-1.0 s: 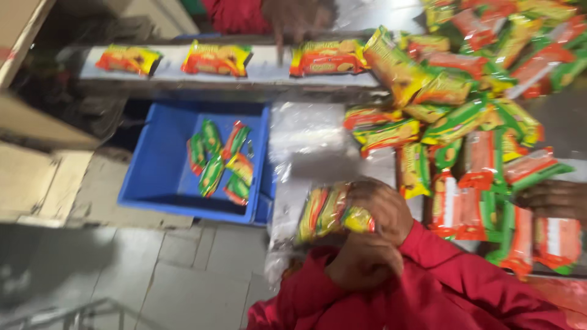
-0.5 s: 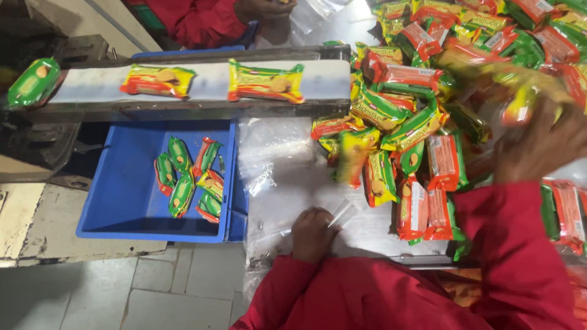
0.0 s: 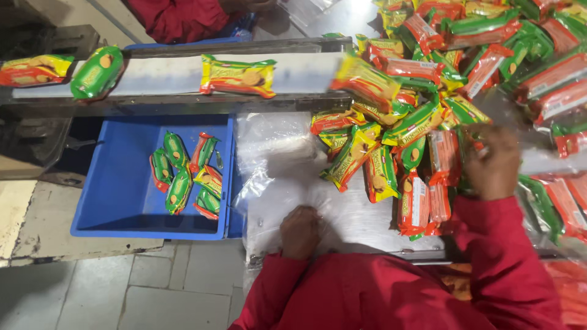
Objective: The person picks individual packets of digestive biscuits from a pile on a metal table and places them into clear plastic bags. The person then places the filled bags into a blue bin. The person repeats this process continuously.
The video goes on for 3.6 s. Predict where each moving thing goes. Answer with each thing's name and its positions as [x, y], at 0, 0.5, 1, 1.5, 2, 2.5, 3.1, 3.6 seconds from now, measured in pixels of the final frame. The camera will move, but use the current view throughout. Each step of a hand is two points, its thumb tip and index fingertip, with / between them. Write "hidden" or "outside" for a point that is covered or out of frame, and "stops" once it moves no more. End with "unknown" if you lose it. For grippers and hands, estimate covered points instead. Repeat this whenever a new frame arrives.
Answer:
clear bag filled with biscuit packets: [555, 101] [564, 98] [574, 79] outside hidden hidden hidden hidden
empty clear plastic bag: [284, 197] [281, 197] [282, 189] [283, 188] [286, 196] [309, 208] [305, 218] [296, 211]
green, yellow and orange biscuit packet: [353, 158] [353, 158] [353, 158] [353, 158] [353, 158] [341, 157] [332, 216] [338, 210]
orange biscuit packet: hidden hidden hidden hidden hidden hidden [353, 220] [374, 162]
left hand: [316, 217]/[315, 216] [312, 213]/[311, 214] [312, 211]/[314, 210] [317, 213]/[311, 212] [317, 217]/[316, 214] [314, 206]/[312, 220] [321, 211]/[318, 194] [295, 220]/[295, 190]
right hand: [470, 143]/[470, 131] [586, 117]/outside [488, 87]/[488, 88] [561, 71]/outside [427, 163]/[418, 153] [352, 161]/[333, 152] [336, 228]/[346, 209] [335, 223]/[350, 212]

